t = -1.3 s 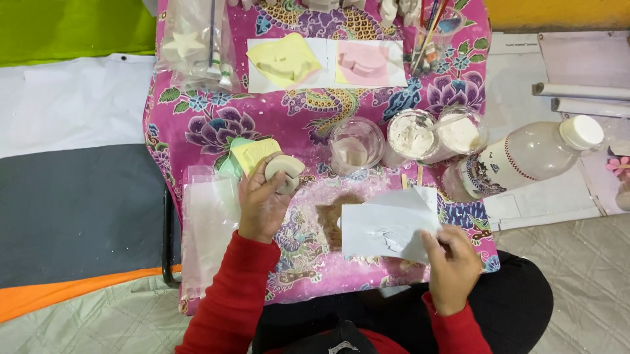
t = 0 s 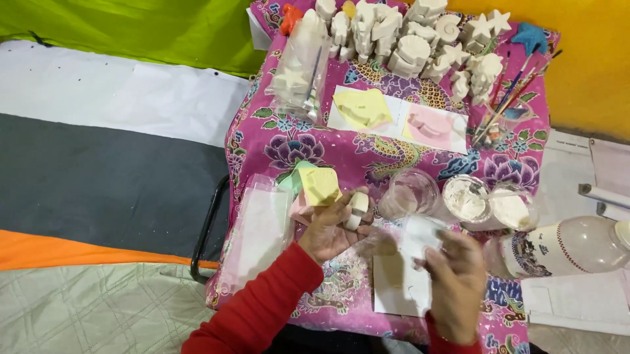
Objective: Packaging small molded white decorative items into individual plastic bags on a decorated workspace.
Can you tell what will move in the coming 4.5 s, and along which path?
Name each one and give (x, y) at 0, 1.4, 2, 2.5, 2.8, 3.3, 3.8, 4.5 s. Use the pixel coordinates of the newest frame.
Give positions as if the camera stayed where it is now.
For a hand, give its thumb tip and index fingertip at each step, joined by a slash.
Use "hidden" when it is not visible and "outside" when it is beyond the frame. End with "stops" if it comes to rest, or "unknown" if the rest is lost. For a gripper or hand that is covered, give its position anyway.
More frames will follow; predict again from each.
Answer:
round white plaster figure: (356, 210) (343, 208) (335, 204) (337, 206) (340, 210) (338, 207) (334, 214) (334, 214)
small folded sandpaper piece: (421, 236) (386, 211) (377, 204) (375, 206) (378, 209) (366, 199) (349, 198) (349, 200)
left hand: (351, 209)/(365, 191) (334, 190)/(355, 193) (323, 184)/(355, 192) (328, 187)/(350, 192) (330, 194)/(361, 201) (320, 185)/(351, 185) (332, 190)/(341, 192) (338, 189)/(348, 196)
right hand: (431, 252)/(444, 236) (408, 209)/(412, 202) (390, 220)/(373, 220) (398, 239)/(420, 214) (372, 220)/(388, 195) (373, 218)/(364, 199) (350, 217)/(333, 204) (348, 218)/(330, 205)

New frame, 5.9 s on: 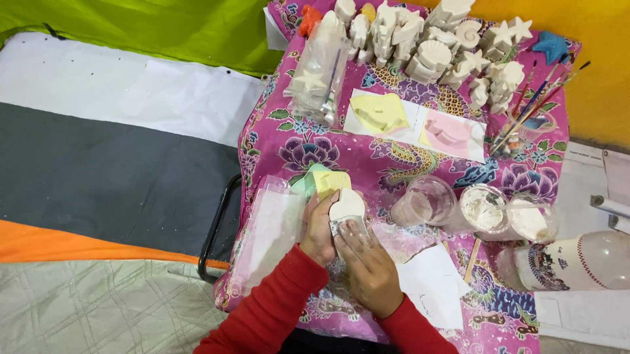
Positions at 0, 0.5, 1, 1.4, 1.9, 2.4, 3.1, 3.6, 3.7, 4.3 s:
round white plaster figure: (348, 208) (347, 213) (354, 209) (352, 216) (349, 218) (351, 213) (352, 210) (354, 219) (349, 223) (355, 214)
small folded sandpaper piece: (349, 232) (377, 215) (350, 232) (365, 215) (366, 210) (361, 215) (352, 231) (375, 219) (365, 216) (363, 234)
left hand: (340, 191)/(356, 193) (341, 193)/(358, 192) (345, 194)/(355, 204) (348, 195)/(360, 197) (351, 197)/(357, 206) (348, 196)/(357, 201) (346, 193)/(357, 198) (351, 197)/(363, 202) (352, 200)/(362, 206) (350, 197)/(367, 203)
right hand: (350, 253)/(337, 239) (379, 235)/(365, 216) (356, 248)/(339, 236) (363, 234)/(351, 220) (375, 232)/(354, 217) (358, 233)/(348, 219) (363, 248)/(343, 239) (378, 239)/(365, 226) (370, 238)/(355, 224) (371, 253)/(354, 242)

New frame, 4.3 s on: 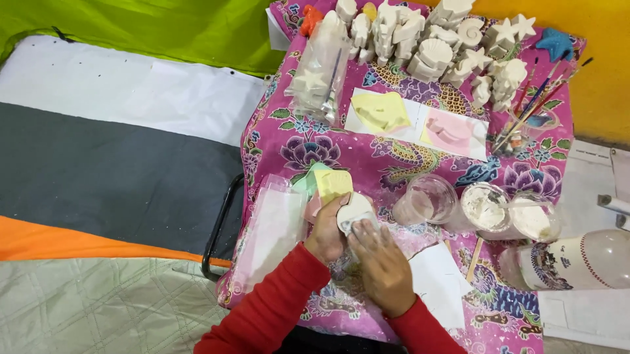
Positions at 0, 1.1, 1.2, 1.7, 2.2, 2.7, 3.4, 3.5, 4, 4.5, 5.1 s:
round white plaster figure: (354, 211) (352, 220) (360, 211) (357, 216) (360, 215) (358, 217) (362, 228) (366, 228) (350, 205) (355, 209) (367, 208)
small folded sandpaper piece: (362, 230) (367, 209) (355, 222) (387, 217) (389, 215) (384, 211) (382, 213) (386, 218) (366, 231) (369, 237) (382, 239)
left hand: (349, 194)/(366, 200) (357, 198)/(367, 206) (352, 195)/(365, 202) (360, 207)/(363, 194) (367, 206)/(362, 202) (369, 209)/(364, 204) (373, 221)/(370, 211) (376, 226)/(373, 212) (353, 191)/(355, 187) (361, 197)/(363, 192) (374, 194)/(376, 190)
right hand: (370, 249)/(352, 238) (364, 229)/(352, 217) (355, 245)/(344, 231) (381, 241)/(375, 225) (386, 240)/(377, 224) (381, 231)/(376, 215) (389, 229)/(377, 211) (396, 237)/(386, 210) (381, 244)/(366, 226) (374, 246)/(361, 233) (389, 242)/(375, 224)

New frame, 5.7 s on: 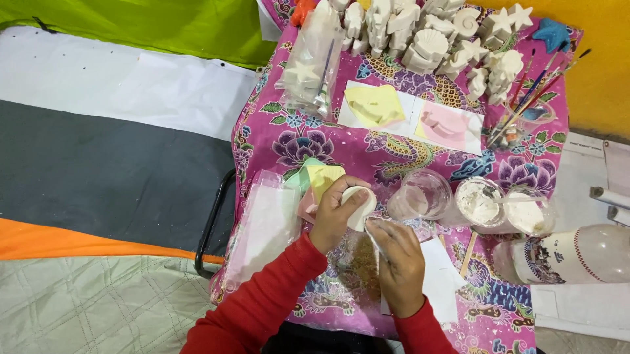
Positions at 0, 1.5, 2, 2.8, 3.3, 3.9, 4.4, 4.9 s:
round white plaster figure: (359, 206) (360, 208) (361, 218) (357, 221) (365, 214) (360, 216) (358, 222) (355, 213)
small folded sandpaper piece: (375, 236) (383, 205) (390, 196) (374, 213) (388, 209) (379, 207) (377, 217) (375, 213)
left hand: (365, 192)/(368, 187) (364, 189)/(367, 194) (372, 194)/(375, 201) (374, 236)/(381, 204) (371, 196)/(371, 202) (370, 196)/(367, 204) (369, 201)/(358, 211) (366, 193)/(356, 201)
right hand: (377, 238)/(369, 222) (374, 223)/(365, 213) (389, 213)/(370, 204) (389, 229)/(373, 214) (375, 230)/(373, 218) (370, 229)/(367, 217) (370, 240)/(362, 230) (361, 235)/(362, 222)

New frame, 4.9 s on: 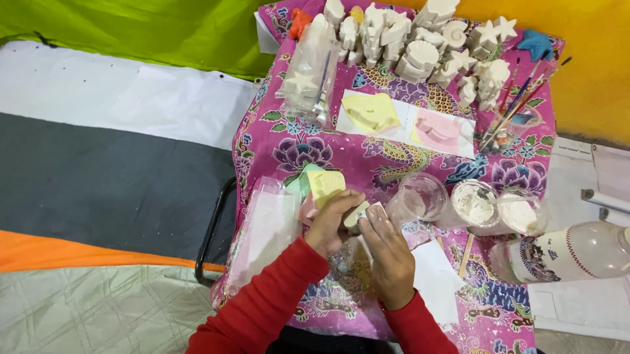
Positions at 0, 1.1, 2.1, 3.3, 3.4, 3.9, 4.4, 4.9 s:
round white plaster figure: (355, 215) (348, 225) (342, 219) (350, 219) (352, 220) (350, 220) (351, 216) (376, 206)
small folded sandpaper piece: (375, 214) (366, 215) (353, 231) (354, 244) (354, 230) (355, 247) (363, 236) (396, 216)
left hand: (365, 196)/(356, 204) (364, 197)/(356, 205) (331, 179)/(336, 198) (341, 182)/(339, 201) (349, 187)/(345, 207) (340, 181)/(340, 199) (343, 185)/(353, 204) (378, 207)/(372, 195)
right hand: (361, 237)/(363, 223) (364, 236)/(358, 224) (358, 244)/(352, 226) (374, 257)/(357, 240) (361, 250)/(358, 231) (374, 261)/(356, 238) (366, 250)/(363, 223) (388, 224)/(403, 202)

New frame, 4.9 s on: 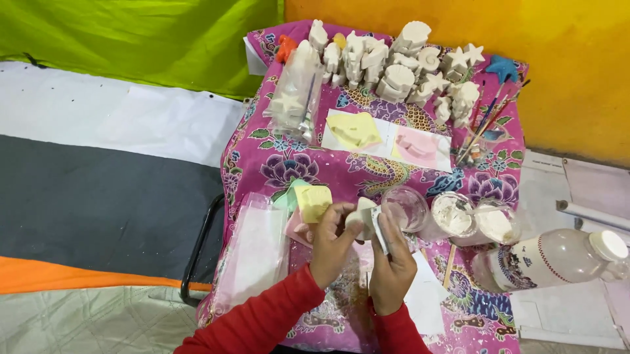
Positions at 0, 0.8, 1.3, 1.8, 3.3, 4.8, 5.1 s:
round white plaster figure: (360, 218) (357, 224) (359, 224) (346, 215) (342, 214) (344, 235) (347, 236)
small folded sandpaper piece: (379, 228) (370, 229) (367, 237) (357, 236) (349, 246) (353, 223) (360, 226)
left hand: (361, 219)/(356, 208) (355, 218)/(363, 209) (354, 215)/(362, 209) (349, 210)/(348, 194) (344, 208)/(345, 198) (353, 213)/(359, 212) (354, 217)/(357, 214)
right hand: (372, 236)/(384, 214) (386, 243)/(371, 225) (381, 250)/(369, 231) (378, 255)/(359, 232) (366, 254)/(351, 238) (364, 239)/(350, 228) (376, 238)/(360, 217)

